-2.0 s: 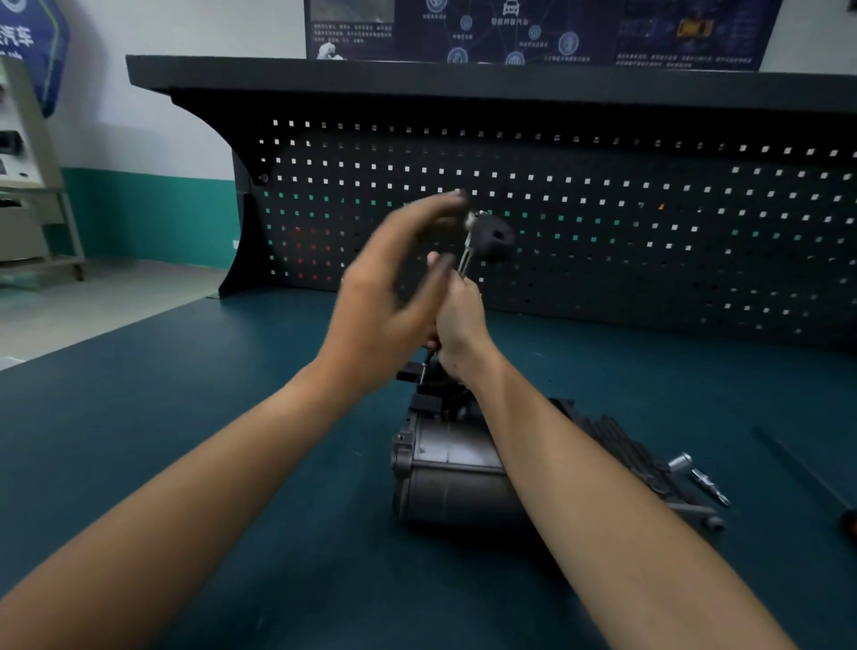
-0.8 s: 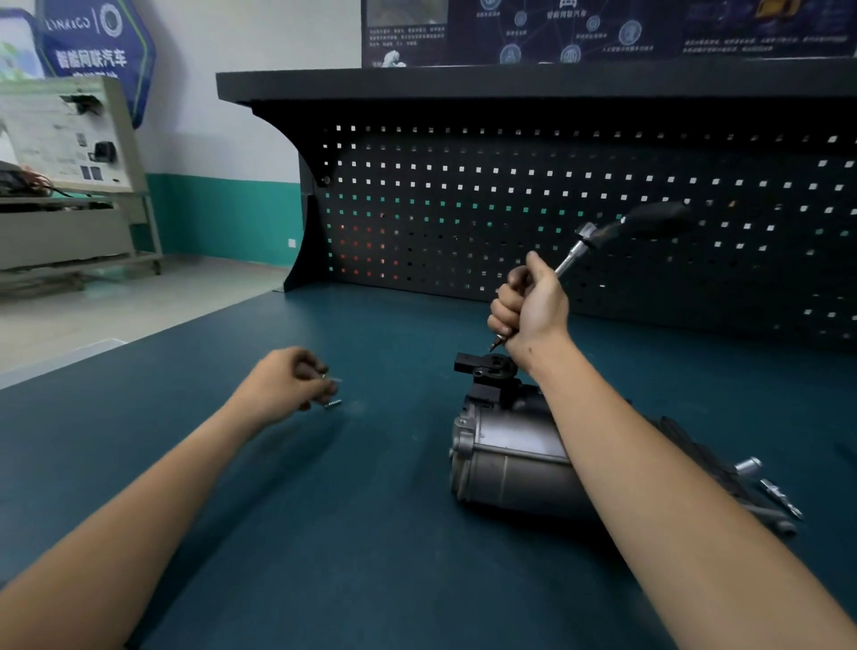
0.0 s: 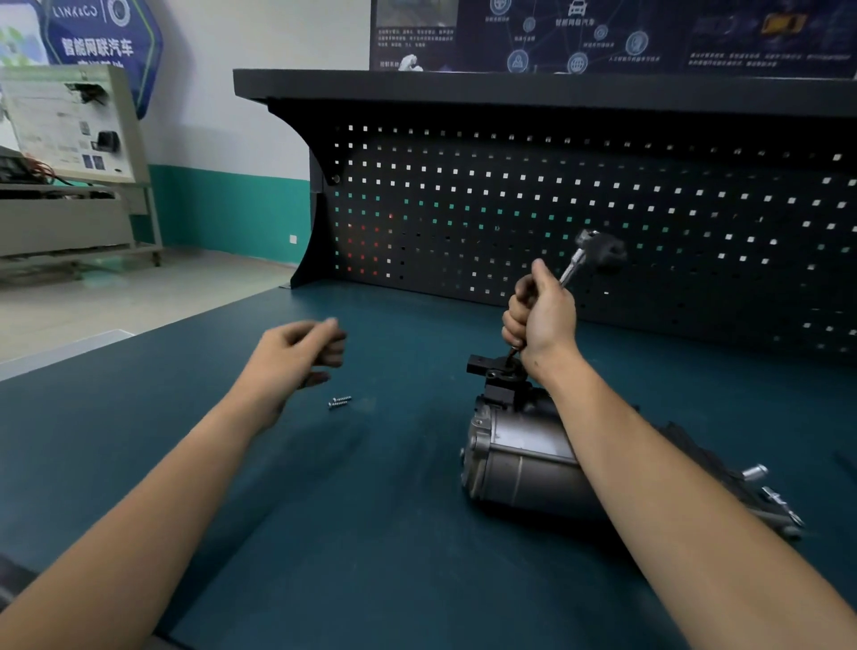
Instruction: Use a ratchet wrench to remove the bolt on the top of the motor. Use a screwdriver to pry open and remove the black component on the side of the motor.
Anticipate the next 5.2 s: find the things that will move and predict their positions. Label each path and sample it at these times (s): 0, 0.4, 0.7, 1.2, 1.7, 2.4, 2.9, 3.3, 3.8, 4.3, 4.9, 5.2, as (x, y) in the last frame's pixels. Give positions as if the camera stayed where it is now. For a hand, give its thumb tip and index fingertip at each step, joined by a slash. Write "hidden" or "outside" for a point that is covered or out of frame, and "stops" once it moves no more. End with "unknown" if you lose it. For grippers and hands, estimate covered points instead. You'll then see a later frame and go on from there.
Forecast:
ratchet wrench with black handle and extension: (596, 247) (428, 290) (357, 373) (337, 451) stops
silver and black motor assembly: (589, 458) (589, 458) (589, 458) (601, 481) (555, 494) (585, 461) (605, 465) (594, 460) (595, 459) (600, 458) (643, 473) (657, 469)
black plastic elbow component: (495, 369) (495, 369) (489, 374) (478, 383) (467, 433) (551, 432) (570, 450) (558, 447) (579, 455) (577, 446) (634, 480) (694, 485)
left hand: (337, 319)/(347, 340) (448, 345)/(483, 324) (360, 382)/(352, 393) (353, 450)/(360, 423) (462, 448)/(479, 395) (569, 471)/(522, 431) (592, 511)/(564, 394) (593, 523)/(574, 423) (638, 541)/(594, 443) (609, 525)/(587, 437) (644, 498)/(602, 450) (702, 498)/(675, 452)
right hand: (533, 264)/(523, 297) (453, 246)/(464, 281) (444, 354)/(491, 300) (445, 455)/(467, 375) (547, 567)/(489, 445) (575, 531)/(584, 413) (652, 488)/(618, 438) (552, 464)/(562, 443) (579, 463)/(579, 439) (569, 459)/(577, 433) outside outside

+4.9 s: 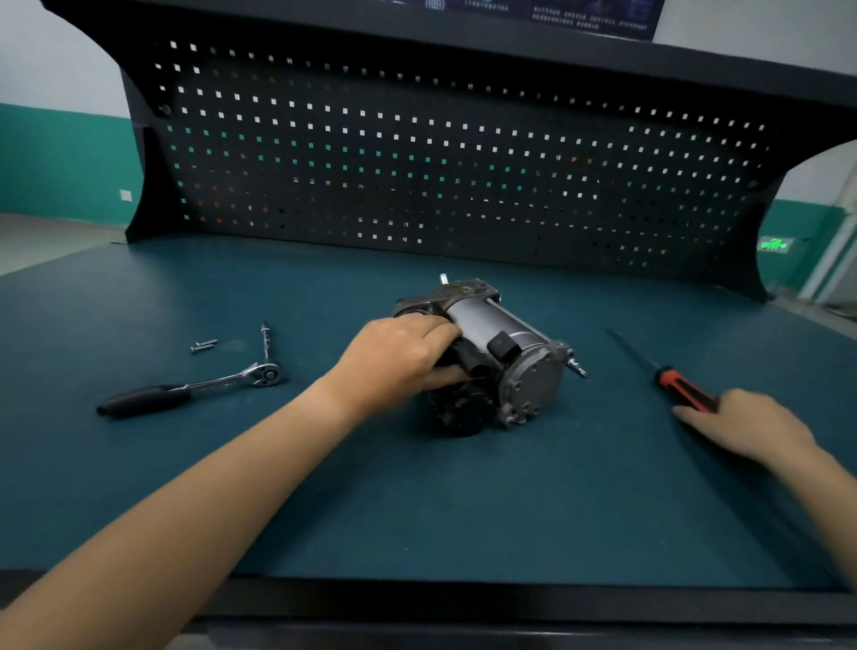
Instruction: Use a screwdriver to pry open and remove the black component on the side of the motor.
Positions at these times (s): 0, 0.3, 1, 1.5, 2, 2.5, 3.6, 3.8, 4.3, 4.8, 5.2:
silver and black motor assembly: (479, 355) (494, 354) (482, 349) (455, 349) stops
red and black screwdriver: (669, 379) (727, 347) (610, 368) (541, 360) (651, 377) (679, 521) (622, 453) (614, 453) (693, 396) (671, 379) (660, 376)
black plastic elbow component: (469, 357) (509, 354) (504, 357) (501, 359) (537, 344) (541, 341) (556, 321) (564, 337) (617, 366) stops
left hand: (469, 361)/(443, 337) (511, 357)/(496, 331) (435, 307)/(425, 295) (403, 317)/(391, 297) (484, 392)/(475, 324) (491, 395)/(456, 345) (491, 394)/(456, 350) (482, 404)/(453, 350) (489, 397)/(454, 351) stops
right hand: (670, 409)/(721, 433) (739, 374)/(719, 390) (558, 388)/(562, 418) (508, 394)/(537, 397) (625, 380)/(617, 409) (712, 560)/(676, 476) (621, 465)/(600, 453) (621, 465)/(603, 446) (683, 406)/(681, 415) (664, 373)/(677, 395) (593, 361)/(627, 362)

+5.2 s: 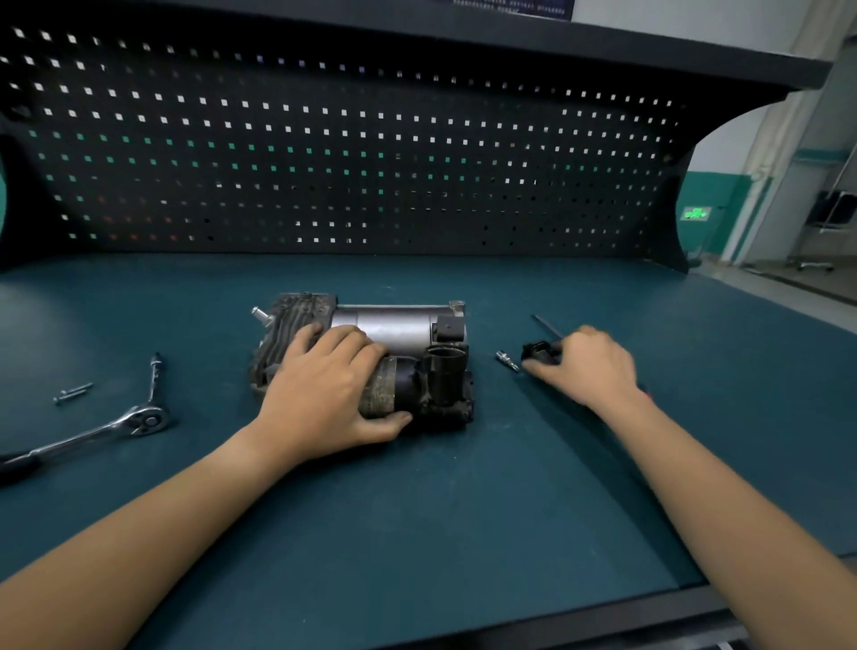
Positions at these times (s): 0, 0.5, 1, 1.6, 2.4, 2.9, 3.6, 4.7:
silver and black motor assembly: (366, 362) (366, 362) (366, 362) (366, 362) (364, 366) (365, 367) (363, 373) (409, 327)
black plastic elbow component: (541, 354) (478, 317) (161, 391) (7, 369) (20, 372) stops
left hand: (406, 412)/(371, 364) (396, 364)/(383, 314) (165, 353)/(168, 337) (10, 341)/outside (187, 351)/(187, 322) (319, 395)/(313, 325) (315, 416)/(282, 350) (366, 263)/(349, 235)
right hand: (524, 355)/(559, 351) (475, 344)/(482, 310) (241, 414)/(227, 347) (431, 317)/(442, 293) (457, 309)/(445, 303) (463, 310)/(444, 324) (409, 362)/(429, 322) (477, 325)/(473, 376)

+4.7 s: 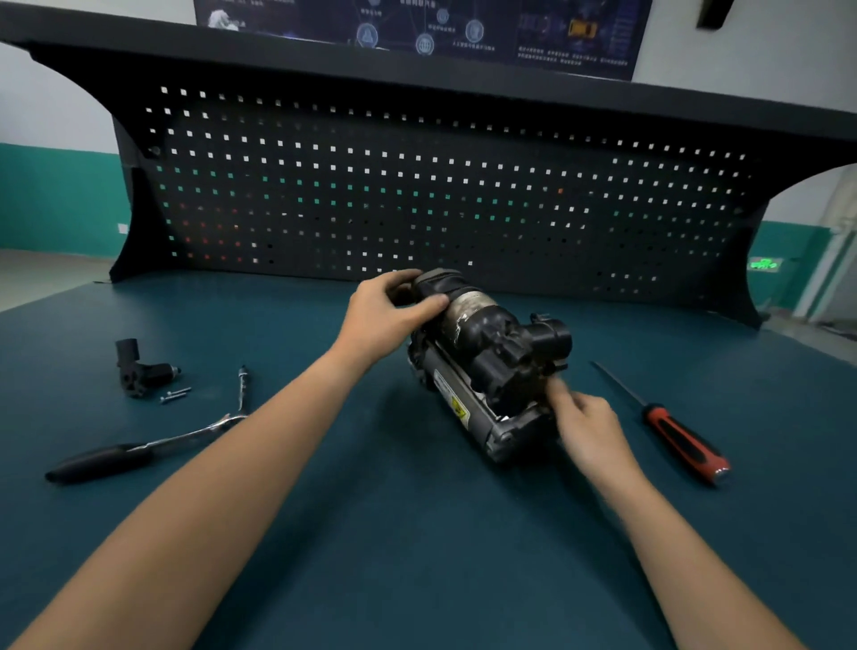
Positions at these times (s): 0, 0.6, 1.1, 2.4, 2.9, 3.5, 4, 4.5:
silver and black motor assembly: (482, 365) (489, 367) (480, 370) (433, 368) (434, 371) (400, 372) (458, 387) (457, 396)
left hand: (443, 301)/(428, 274) (467, 283)/(448, 261) (495, 435)/(453, 371) (402, 413)/(412, 384) (441, 374)/(416, 311) (418, 384)/(396, 293) (502, 420)/(496, 342) (495, 425)/(495, 352)
right hand: (545, 368)/(538, 418) (534, 357)/(550, 315) (517, 362)/(525, 316) (444, 354)/(462, 323) (477, 335)/(408, 346) (505, 309)/(495, 283) (527, 331)/(496, 341) (507, 344)/(484, 360)

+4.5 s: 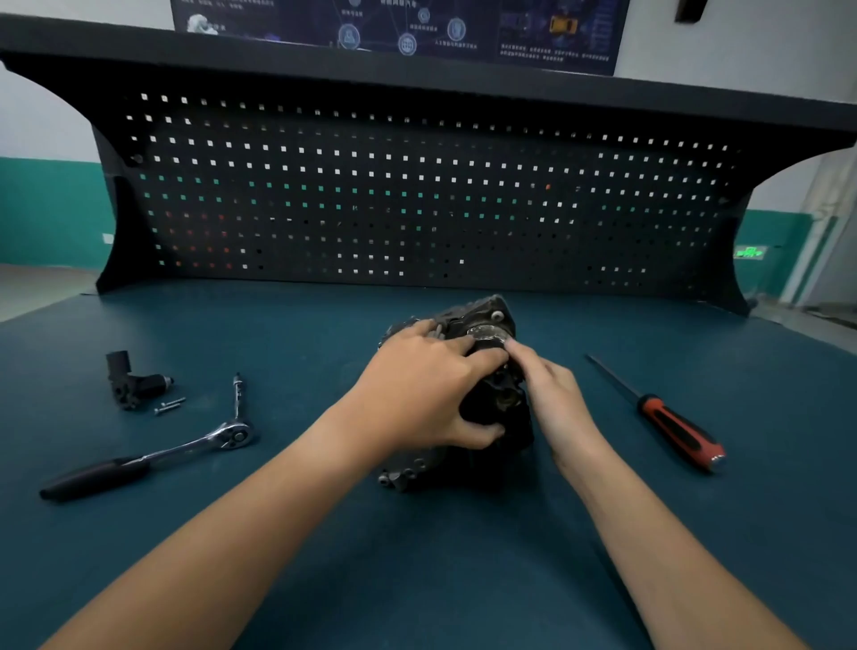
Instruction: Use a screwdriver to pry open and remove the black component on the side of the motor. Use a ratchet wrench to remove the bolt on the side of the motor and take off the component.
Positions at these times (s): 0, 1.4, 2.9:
ratchet wrench with black handle and extension: (163, 456) (146, 433) (449, 432)
silver and black motor assembly: (455, 395) (414, 385) (414, 385)
left hand: (494, 423)/(492, 350) (137, 457)/(131, 436) (452, 417)/(430, 364)
right hand: (502, 342)/(480, 358) (531, 335)/(514, 352) (480, 374)/(478, 400)

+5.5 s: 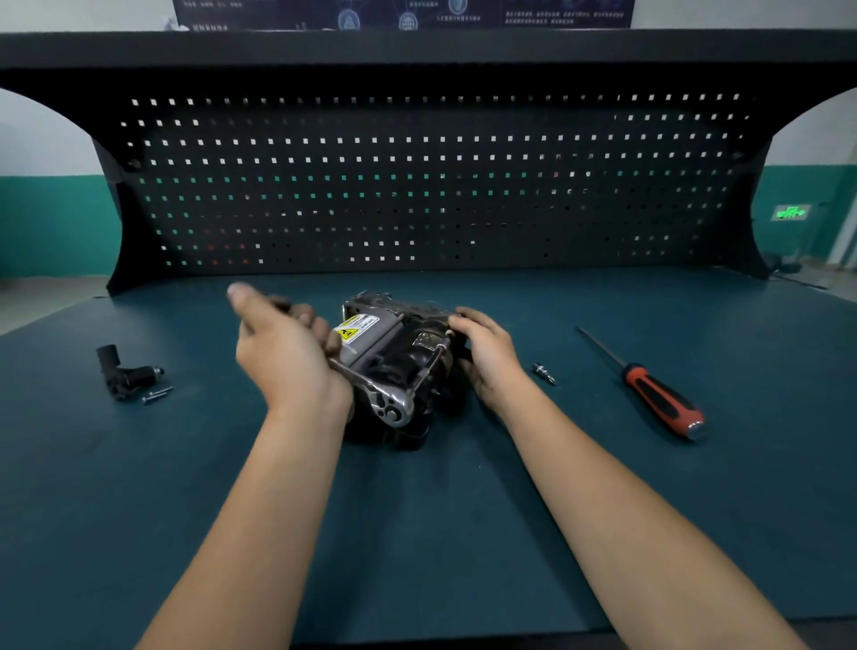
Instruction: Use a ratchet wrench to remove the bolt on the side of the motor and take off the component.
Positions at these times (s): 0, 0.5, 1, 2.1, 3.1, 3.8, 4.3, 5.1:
ratchet wrench with black handle and extension: (335, 366) (345, 359) (357, 350) (294, 360) (343, 368) (426, 442) (280, 369) (410, 393)
silver and black motor assembly: (388, 362) (379, 360) (386, 364) (361, 364) (371, 370) (354, 362) (360, 364) (352, 358)
right hand: (446, 321)/(449, 306) (447, 319)/(446, 314) (442, 318)/(441, 321) (434, 356)/(439, 326) (434, 355)/(440, 328) (437, 360)/(440, 339) (436, 356)/(441, 331) (442, 364)/(441, 340)

